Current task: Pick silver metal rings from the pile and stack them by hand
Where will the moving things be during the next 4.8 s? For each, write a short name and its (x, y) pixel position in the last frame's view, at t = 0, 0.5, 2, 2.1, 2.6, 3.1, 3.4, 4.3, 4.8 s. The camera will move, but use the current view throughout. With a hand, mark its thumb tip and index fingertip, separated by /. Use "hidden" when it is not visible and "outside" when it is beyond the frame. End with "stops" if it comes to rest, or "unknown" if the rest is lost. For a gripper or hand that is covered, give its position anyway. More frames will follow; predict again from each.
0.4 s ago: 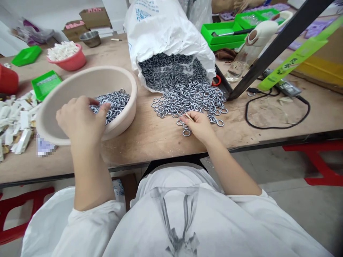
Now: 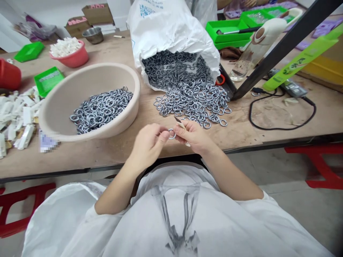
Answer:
small white-handled trimming knife: (181, 124) (170, 137) (177, 130) (175, 130) (172, 128) (167, 143) (167, 142) (174, 130) (167, 142)
bunch of silver rings: (171, 133) (164, 138) (170, 137) (168, 139) (163, 141) (162, 141) (162, 140) (166, 139) (162, 139)
left hand: (162, 129)/(162, 135) (167, 131)/(164, 142) (164, 133)/(172, 145) (168, 135)/(172, 146) (162, 130)/(163, 149) (160, 130)/(161, 149) (160, 129)/(161, 149) (167, 130)/(166, 141) (163, 128)/(162, 143)
right hand: (172, 126)/(174, 135) (166, 140)/(167, 147) (167, 132)/(167, 135) (167, 131)/(167, 135) (168, 134)/(169, 139) (162, 147)/(175, 151) (161, 145)/(172, 151) (167, 129)/(168, 132) (162, 146)/(174, 150)

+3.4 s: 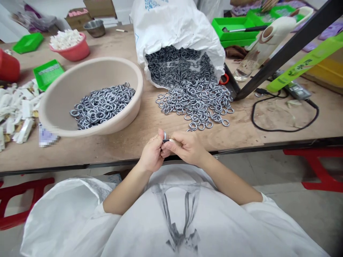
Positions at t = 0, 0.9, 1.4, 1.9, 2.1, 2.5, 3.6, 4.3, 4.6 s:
small white-handled trimming knife: (169, 141) (177, 128) (169, 140) (190, 131) (189, 130) (176, 136) (179, 136) (172, 143) (196, 129)
left hand: (163, 127)/(163, 147) (170, 128)/(168, 139) (166, 126)/(164, 141) (167, 128)/(167, 134) (169, 130)/(169, 130) (168, 129)/(168, 143) (168, 130)/(170, 136) (170, 132)/(169, 142) (169, 131)/(165, 137)
right hand: (164, 143)/(174, 149) (170, 127)/(171, 130) (164, 144)/(176, 149) (185, 132)/(190, 131) (184, 132)/(186, 135) (172, 138)/(175, 142) (170, 136)/(171, 139) (170, 141)/(177, 148) (192, 130)/(195, 131)

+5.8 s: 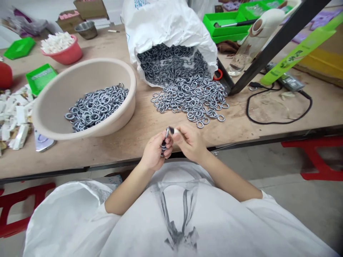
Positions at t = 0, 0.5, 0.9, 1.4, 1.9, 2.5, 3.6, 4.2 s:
small white-handled trimming knife: (174, 131) (172, 136) (199, 125) (183, 128) (175, 137) (176, 140) (181, 128) (185, 119)
bunch of silver rings: (165, 140) (166, 140) (165, 141) (169, 139) (167, 141) (169, 142) (169, 137) (171, 145)
left hand: (170, 131)/(167, 142) (170, 130)/(166, 140) (171, 133)/(171, 129) (174, 130)/(171, 140) (171, 126)/(169, 140) (174, 130)/(171, 144) (168, 129)/(168, 138) (172, 136)/(171, 146)
right hand: (170, 133)/(171, 137) (172, 134)/(177, 140) (194, 126)/(196, 128) (171, 131)/(174, 133) (172, 139)/(180, 145) (171, 141)/(183, 149) (173, 129)/(175, 134) (180, 122)/(186, 127)

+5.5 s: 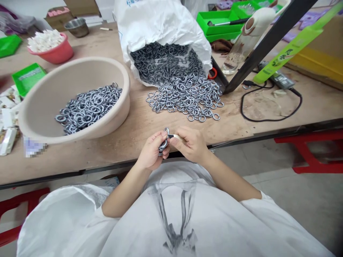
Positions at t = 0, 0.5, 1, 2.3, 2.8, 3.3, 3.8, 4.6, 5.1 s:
small white-handled trimming knife: (174, 136) (181, 118) (192, 117) (183, 116) (180, 109) (177, 126) (177, 132) (174, 138) (182, 116)
bunch of silver rings: (163, 143) (170, 153) hidden hidden hidden hidden hidden hidden hidden
bunch of silver rings: hidden hidden (185, 122) (172, 143) (160, 137) (167, 133) (166, 143) (168, 142) (163, 137)
left hand: (171, 133)/(166, 140) (173, 141)/(168, 150) (109, 105)/(110, 99) (172, 133)/(170, 148) (163, 127)/(164, 129) (169, 130)/(169, 139) (169, 129)/(167, 144) (172, 130)/(169, 145) (168, 132)/(168, 130)
right hand: (170, 137)/(177, 143) (178, 121)/(184, 132) (186, 120)/(185, 122) (180, 119)/(183, 127) (175, 111)/(176, 114) (169, 127)/(171, 134) (171, 138)/(173, 133) (170, 141)/(177, 148) (179, 119)/(180, 120)

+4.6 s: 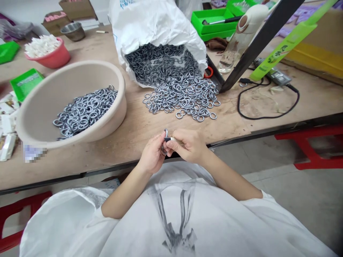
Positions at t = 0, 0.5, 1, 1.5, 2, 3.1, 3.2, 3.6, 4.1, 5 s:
small white-handled trimming knife: (170, 139) (179, 116) (172, 132) (168, 139) (176, 123) (176, 131) (171, 139) (170, 142) (178, 111) (180, 117)
bunch of silver rings: (165, 143) (160, 138) (163, 140) (163, 139) (168, 147) (163, 137) (162, 137) (164, 141) (77, 102) hidden
left hand: (168, 131)/(166, 146) (165, 133)/(165, 130) (163, 128)/(166, 138) (165, 128)/(167, 139) (170, 135)/(168, 145) (167, 136)/(167, 136) (168, 136)/(168, 138) (170, 140)/(169, 142) (87, 104)/(86, 88) (92, 109)/(97, 99)
right hand: (166, 142)/(174, 148) (176, 119)/(177, 121) (163, 138)/(165, 132) (165, 141)/(171, 148) (176, 123)/(178, 133) (169, 137)/(169, 137) (167, 143)/(169, 148) (166, 146)/(178, 150) (173, 113)/(175, 110) (173, 120)/(175, 123)

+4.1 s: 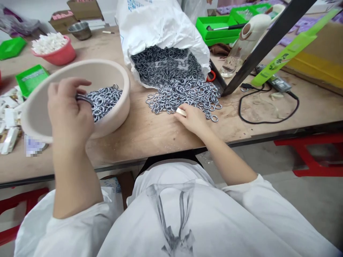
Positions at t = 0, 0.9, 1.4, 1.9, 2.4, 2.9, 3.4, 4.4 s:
small white-handled trimming knife: (181, 112) (182, 118) (172, 126) (175, 129) (165, 141) (183, 122) (174, 127) (167, 144)
bunch of silver rings: hidden (177, 124) (163, 129) (164, 139) (159, 138) (159, 141) (159, 132) (163, 139)
single silver ring: hidden hidden hidden hidden (174, 128) (175, 128) (167, 130) hidden
left hand: (93, 101)/(93, 85) (97, 106)/(102, 97) (162, 131)/(165, 128) (157, 131)/(168, 140) (159, 130)/(160, 141) (162, 135)/(161, 146) (167, 129)/(166, 131) (163, 131)/(162, 142)
right hand: (175, 114)/(177, 111) (175, 121)/(177, 124) (162, 130)/(164, 133) (165, 132)/(166, 136) (162, 146)/(171, 147) (176, 124)/(179, 124) (165, 133)/(168, 132) (162, 148)/(177, 152)

